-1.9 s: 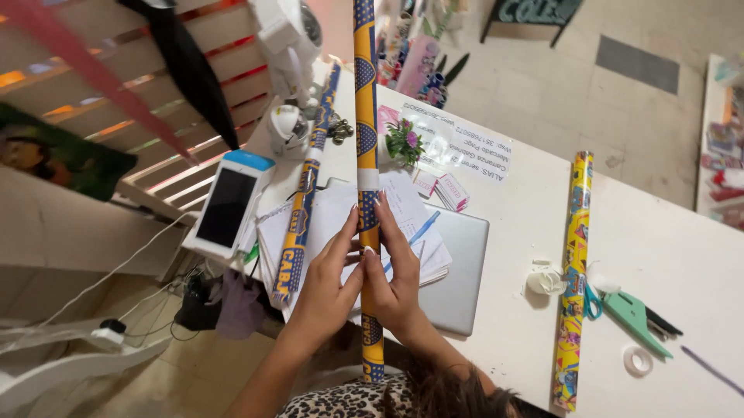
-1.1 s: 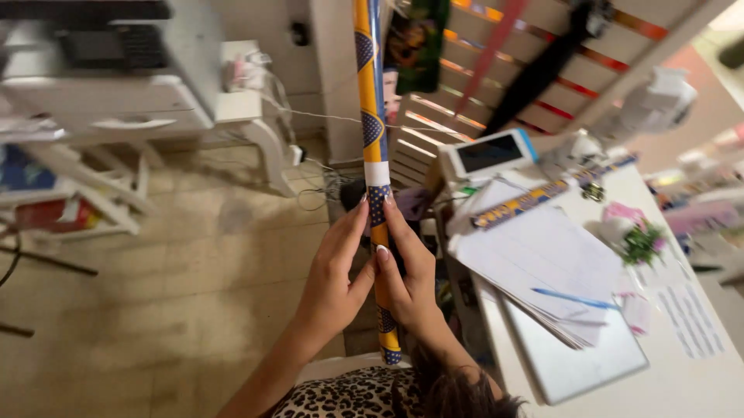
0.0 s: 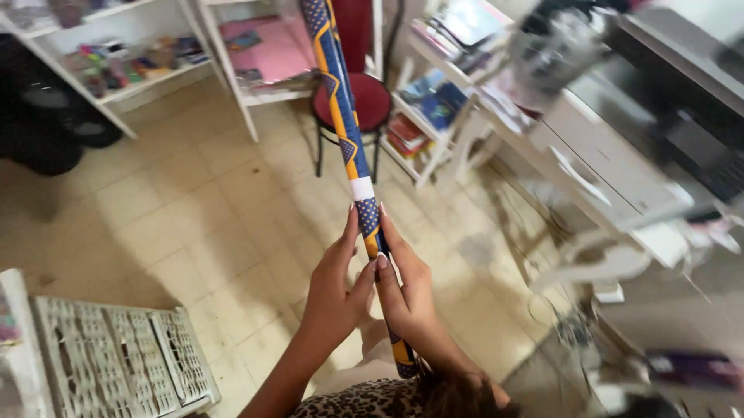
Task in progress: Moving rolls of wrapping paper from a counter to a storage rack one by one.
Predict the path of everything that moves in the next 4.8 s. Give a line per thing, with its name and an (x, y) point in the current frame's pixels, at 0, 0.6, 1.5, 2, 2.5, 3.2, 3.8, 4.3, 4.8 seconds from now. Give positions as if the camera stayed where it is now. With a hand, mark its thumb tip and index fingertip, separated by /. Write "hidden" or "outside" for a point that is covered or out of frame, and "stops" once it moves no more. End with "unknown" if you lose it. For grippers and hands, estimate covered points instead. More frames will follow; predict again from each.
blue and orange wrapping paper roll with shields: (362, 188) outside outside outside outside outside outside outside hidden
left hand: (375, 263)/(353, 208) (254, 44)/(224, 9) outside outside outside outside outside outside outside
right hand: (382, 258)/(382, 213) (251, 49)/outside outside outside outside outside outside outside outside

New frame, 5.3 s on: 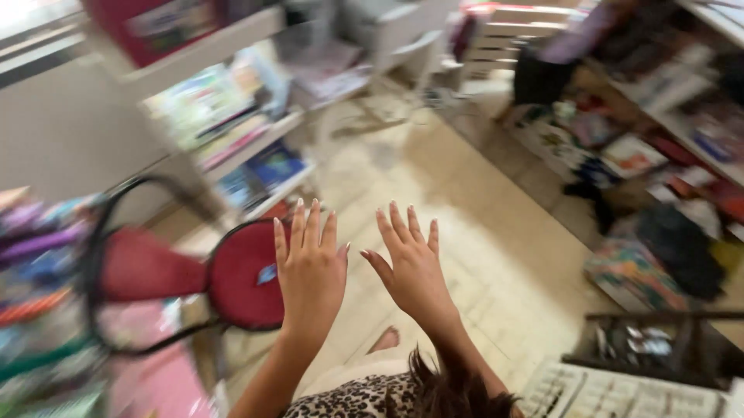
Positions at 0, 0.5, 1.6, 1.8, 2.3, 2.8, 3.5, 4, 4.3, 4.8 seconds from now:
blue CABJ wrapping paper roll with stars: hidden hidden outside outside outside outside outside outside outside (609, 61)
left hand: (346, 249)/(333, 215) (539, 198)/(551, 161) (693, 50)/(713, 28) (716, 22)/outside outside outside outside outside outside (666, 28)/(651, 31)
right hand: (361, 251)/(376, 212) (547, 194)/(569, 171) (696, 42)/(721, 31) (718, 13)/(739, 3) outside outside outside outside outside (642, 43)/(650, 11)

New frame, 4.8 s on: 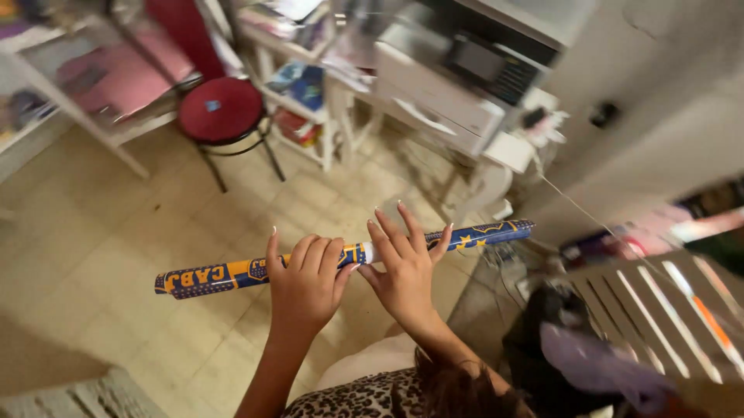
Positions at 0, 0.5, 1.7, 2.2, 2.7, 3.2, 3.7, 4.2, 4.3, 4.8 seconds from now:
blue CABJ wrapping paper roll with stars: (358, 254) (195, 171) outside outside outside outside outside stops
left hand: (355, 268)/(340, 239) (173, 162)/(148, 147) outside outside outside outside outside outside outside outside
right hand: (357, 263)/(369, 224) (187, 164)/(171, 144) outside outside outside outside outside outside outside outside

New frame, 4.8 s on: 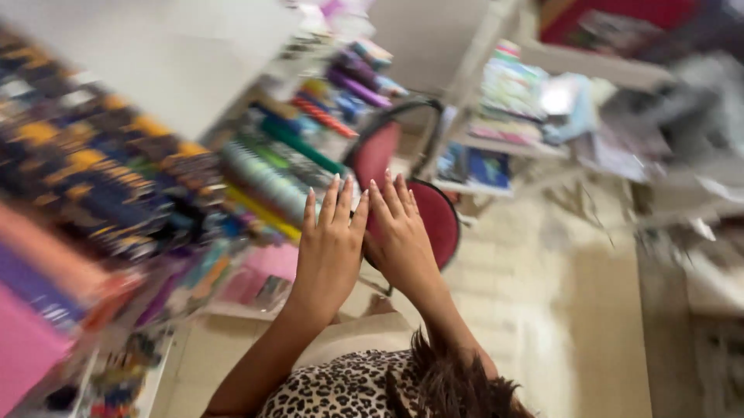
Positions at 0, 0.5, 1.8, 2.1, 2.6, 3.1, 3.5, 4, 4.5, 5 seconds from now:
left hand: (357, 231)/(369, 194) (649, 342)/(702, 329) outside outside outside outside outside outside outside outside
right hand: (363, 233)/(371, 185) (641, 342)/(688, 321) outside outside outside outside outside outside outside outside

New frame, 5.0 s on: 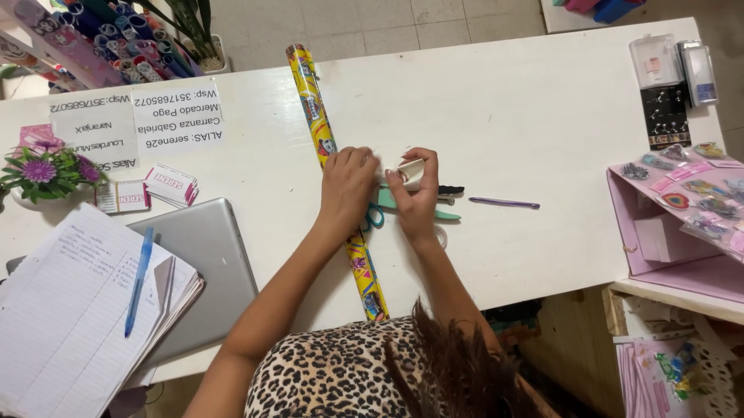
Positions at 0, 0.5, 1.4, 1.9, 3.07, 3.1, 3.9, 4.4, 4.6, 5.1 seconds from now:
crumpled white paper scraps: (408, 175) (379, 209) (364, 214) (397, 189) (354, 224) (355, 223) (346, 234) (343, 237) (348, 247) (352, 259)
left hand: (374, 176)/(375, 162) (368, 208)/(376, 200) (358, 224)/(362, 217) (360, 218)/(358, 211) (356, 269)/(367, 259) (353, 268)/(364, 259) (359, 271)/(348, 261) (357, 278)/(368, 268) (350, 277)/(356, 265) (349, 282)/(359, 279)
right hand: (387, 170)/(404, 158) (381, 191)/(374, 172) (377, 163)/(366, 178) (411, 149)/(405, 170) (369, 201)/(356, 198) (369, 200)/(357, 197) (335, 235)/(341, 209) (347, 232)/(340, 208) (356, 225)/(312, 209) (374, 239)/(324, 208)

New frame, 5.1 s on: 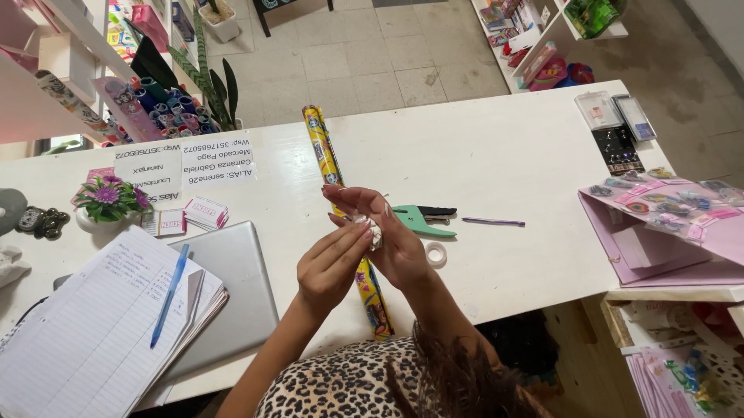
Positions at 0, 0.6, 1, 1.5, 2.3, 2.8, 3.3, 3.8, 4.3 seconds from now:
crumpled white paper scraps: (370, 232) (351, 223) (365, 232) (365, 237) (369, 233) (347, 236) (361, 248) (360, 252) (351, 256)
left hand: (369, 243)/(377, 237) (348, 229)/(353, 235) (351, 240)/(358, 243) (367, 249)/(367, 232) (369, 250)/(367, 230) (347, 236)/(343, 235) (350, 252)/(365, 245) (361, 258)/(372, 236) (351, 254)/(354, 240)
right hand: (388, 207)/(346, 191) (344, 249)/(340, 203) (353, 239)/(353, 209) (377, 228)/(360, 232) (369, 238)/(371, 236) (351, 246)/(351, 228) (356, 250)/(359, 236) (357, 254)/(364, 243) (350, 254)/(348, 244)

